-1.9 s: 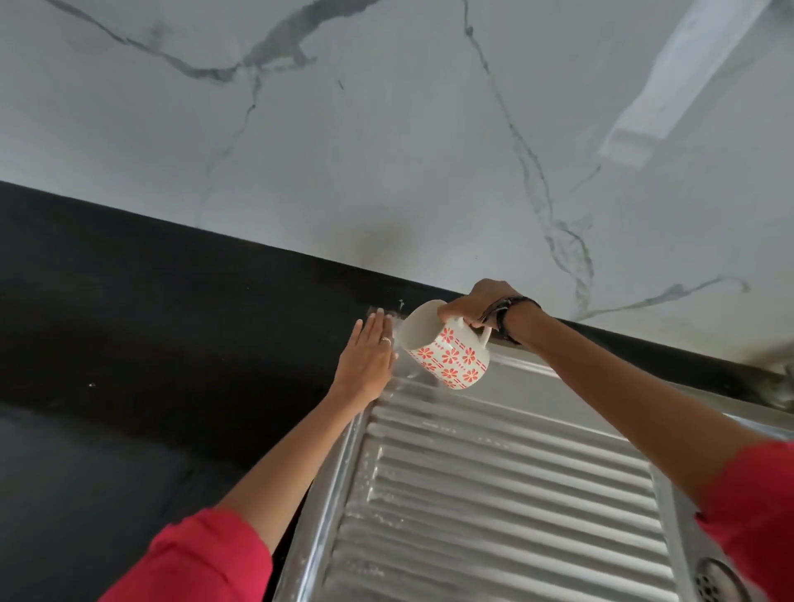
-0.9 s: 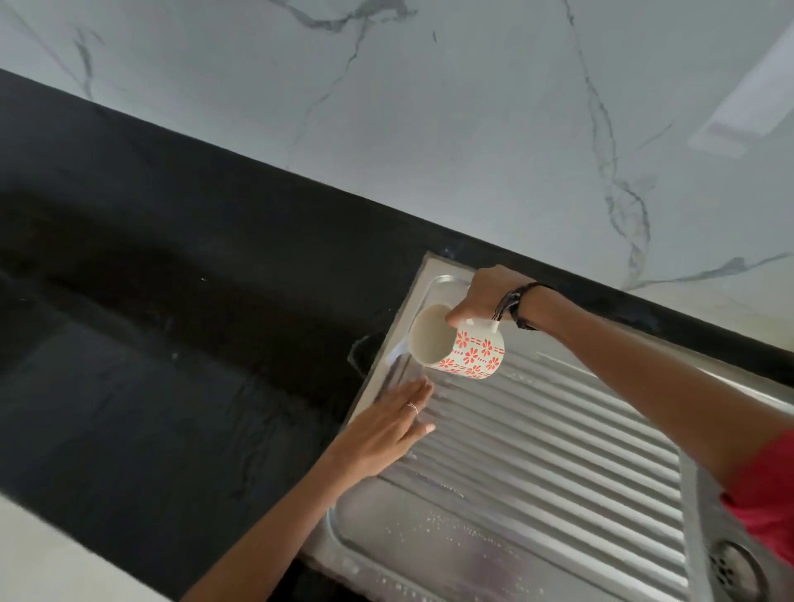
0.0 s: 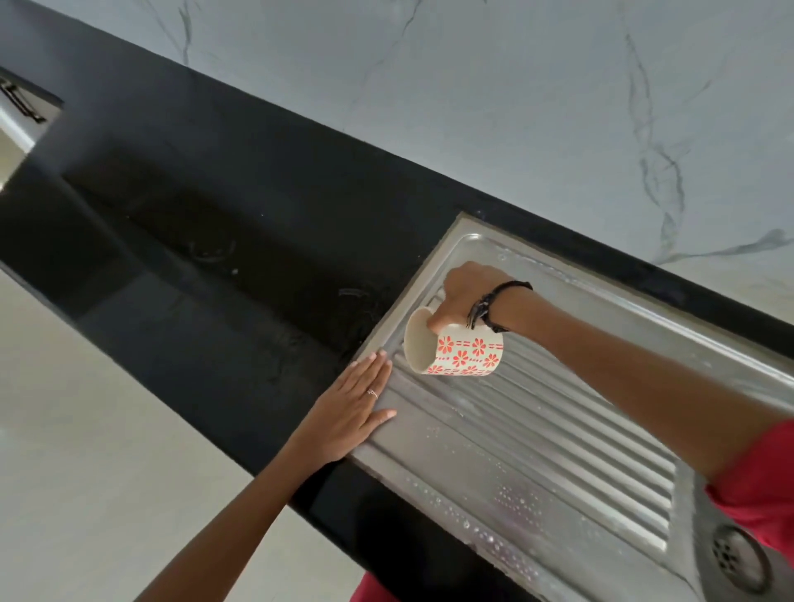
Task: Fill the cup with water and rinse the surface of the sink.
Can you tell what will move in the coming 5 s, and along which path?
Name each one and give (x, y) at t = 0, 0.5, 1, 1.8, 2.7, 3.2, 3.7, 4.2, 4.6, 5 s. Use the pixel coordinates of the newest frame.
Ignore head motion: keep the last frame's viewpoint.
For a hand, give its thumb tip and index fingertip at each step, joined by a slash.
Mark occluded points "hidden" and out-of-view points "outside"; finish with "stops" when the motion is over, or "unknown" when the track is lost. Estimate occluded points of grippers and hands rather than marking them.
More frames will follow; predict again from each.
white mug with red flower pattern: (453, 344) (439, 380) (484, 429) (596, 478) (586, 359) (597, 365) (559, 326) (581, 283) (603, 283) (691, 327)
left hand: (393, 400)/(380, 370) (372, 420)/(374, 375) (429, 473)/(429, 421) (510, 498)/(516, 442) (521, 368)/(521, 333) (467, 326)/(457, 292) (481, 285)/(468, 259) (525, 275)/(531, 243) (550, 274)/(544, 241) (574, 284)/(563, 251)
right hand: (425, 314)/(452, 312) (410, 350)/(444, 349) (451, 409)/(495, 402) (574, 426)/(628, 454) (619, 343)/(608, 356) (631, 347)/(620, 363) (567, 291)/(582, 316) (605, 254)/(597, 278) (617, 253)/(626, 270) (727, 308)/(712, 326)

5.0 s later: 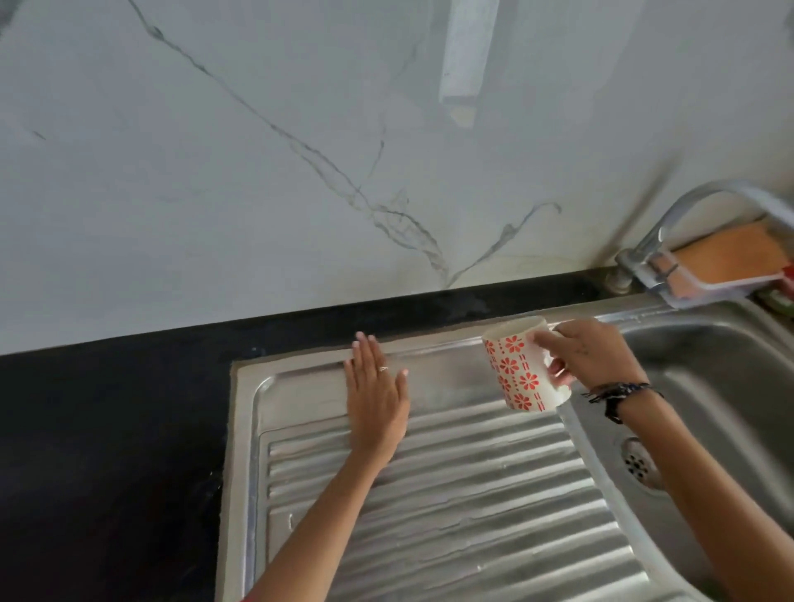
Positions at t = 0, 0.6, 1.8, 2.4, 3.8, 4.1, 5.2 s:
white mug with red flower pattern: (525, 365) (575, 346) (546, 366) (586, 367) (622, 425) (685, 451) (648, 467)
left hand: (402, 368)/(370, 337) (529, 372)/(506, 334) (315, 399)/(281, 375) (345, 395)/(306, 374) (312, 459)/(269, 443) (430, 448)/(394, 418) outside
right hand: (535, 329)/(539, 356) (572, 309)/(588, 327) (577, 337)/(566, 347) (621, 345)/(610, 362) (665, 410)/(647, 415) (738, 434)/(712, 434) (699, 446)/(665, 437)

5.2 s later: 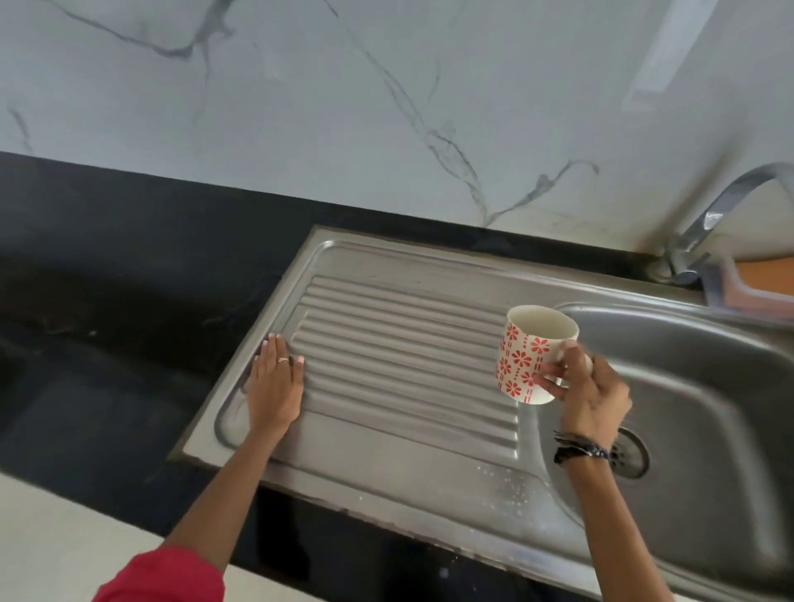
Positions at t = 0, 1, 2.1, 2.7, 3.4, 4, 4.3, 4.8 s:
white mug with red flower pattern: (535, 355) (610, 395) (640, 415) (548, 410) (721, 525) (616, 565) (707, 585) (660, 597)
left hand: (295, 361)/(274, 343) (454, 403)/(435, 364) (554, 461)/(546, 412) (307, 446)/(325, 400) (540, 482)/(555, 436) (498, 532)/(527, 491) (599, 539)/(613, 501) (494, 542)/(532, 504)
right hand: (575, 345)/(565, 346) (666, 385)/(653, 371) (696, 405)/(680, 390) (595, 402)/(589, 388) (763, 511)/(744, 487) (603, 533)/(604, 521) (706, 547)/(690, 506) (658, 563)/(653, 529)

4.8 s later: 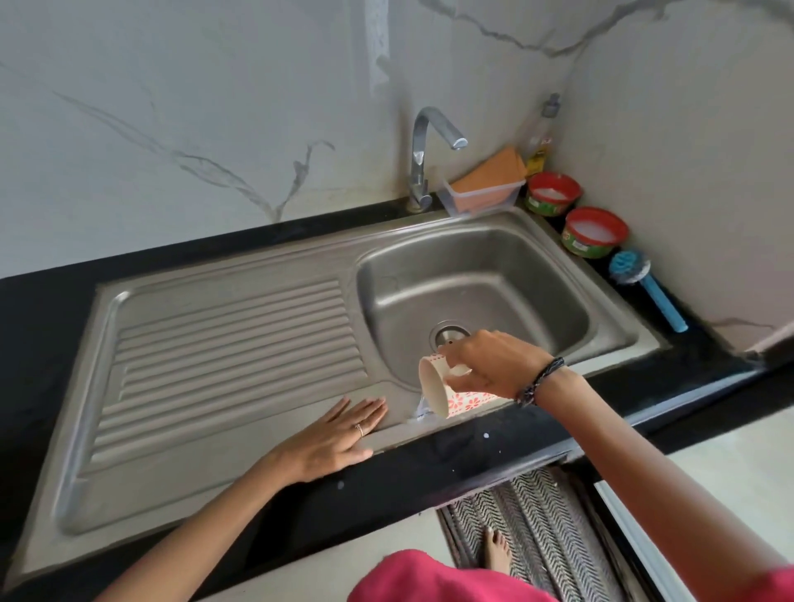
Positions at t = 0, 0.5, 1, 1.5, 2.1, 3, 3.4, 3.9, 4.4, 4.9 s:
white mug with red flower pattern: (454, 389) (491, 360) (461, 338) (513, 349) (541, 357) (602, 335) (602, 334) (567, 259) (480, 229) (448, 226)
left hand: (372, 441)/(385, 397) (463, 376)/(462, 375) (345, 481)/(347, 413) (479, 402)/(484, 369) (478, 404)/(461, 369) (521, 392)/(488, 367) (563, 364)/(554, 353) (478, 283)/(470, 291) (429, 185)/(416, 193) (417, 200)/(418, 199)
right hand: (442, 368)/(440, 354) (487, 337)/(486, 334) (471, 311)/(464, 304) (523, 323)/(519, 316) (527, 343)/(520, 334) (591, 321)/(576, 308) (594, 322)/(581, 309) (580, 247)/(569, 236) (491, 205)/(487, 210) (460, 223)/(458, 215)

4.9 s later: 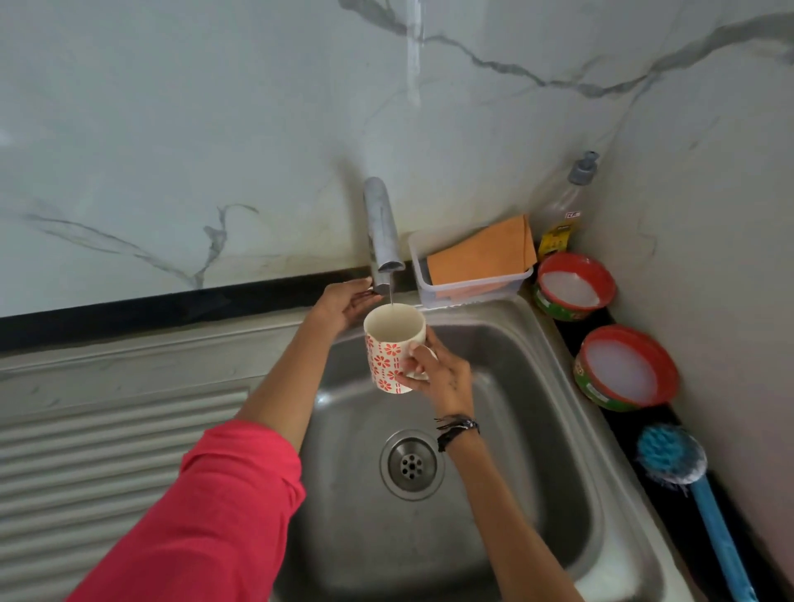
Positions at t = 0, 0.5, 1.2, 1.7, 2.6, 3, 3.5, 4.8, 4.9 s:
white mug with red flower pattern: (395, 349) (391, 346) (390, 343) (393, 337) (388, 338) stops
left hand: (373, 286)/(374, 285) (374, 285)/(374, 283) (371, 285)/(374, 283) (369, 284)/(374, 281) (371, 284)/(375, 281) (370, 284)/(375, 282) (370, 285)/(374, 282) (362, 276)/(358, 270) (359, 280)/(356, 276)
right hand: (410, 350)/(417, 328) (399, 351)/(400, 331) (401, 360)/(394, 355) (401, 354)/(397, 361) (399, 351)/(404, 340) (397, 352)/(394, 365) (394, 351)/(392, 368) (394, 350)/(391, 350) (391, 346)/(388, 349)

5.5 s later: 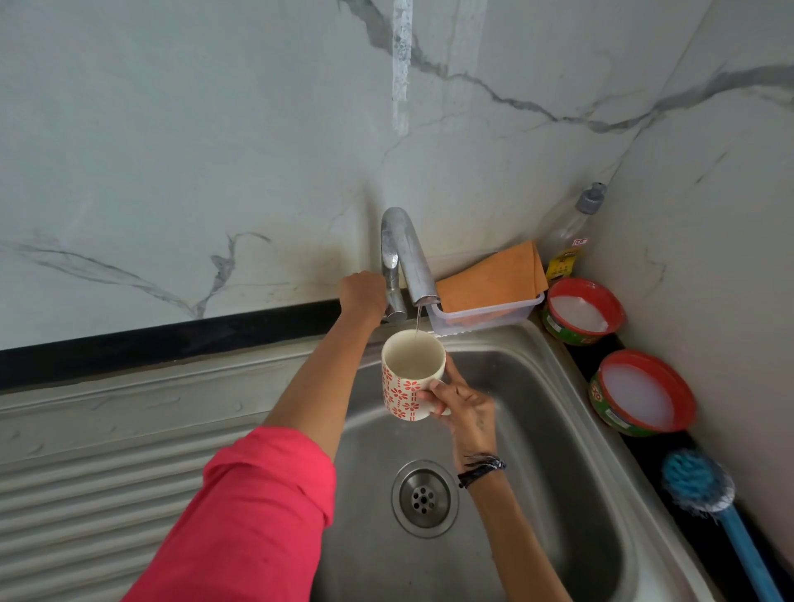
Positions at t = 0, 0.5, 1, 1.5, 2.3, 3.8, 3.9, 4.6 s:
right hand: (424, 387)/(423, 388) (425, 390)/(428, 396) (422, 392)/(426, 407) (426, 391)/(420, 403) (424, 395)/(426, 408) (423, 394)/(423, 397) (423, 396)/(424, 408) (427, 396)/(439, 368)

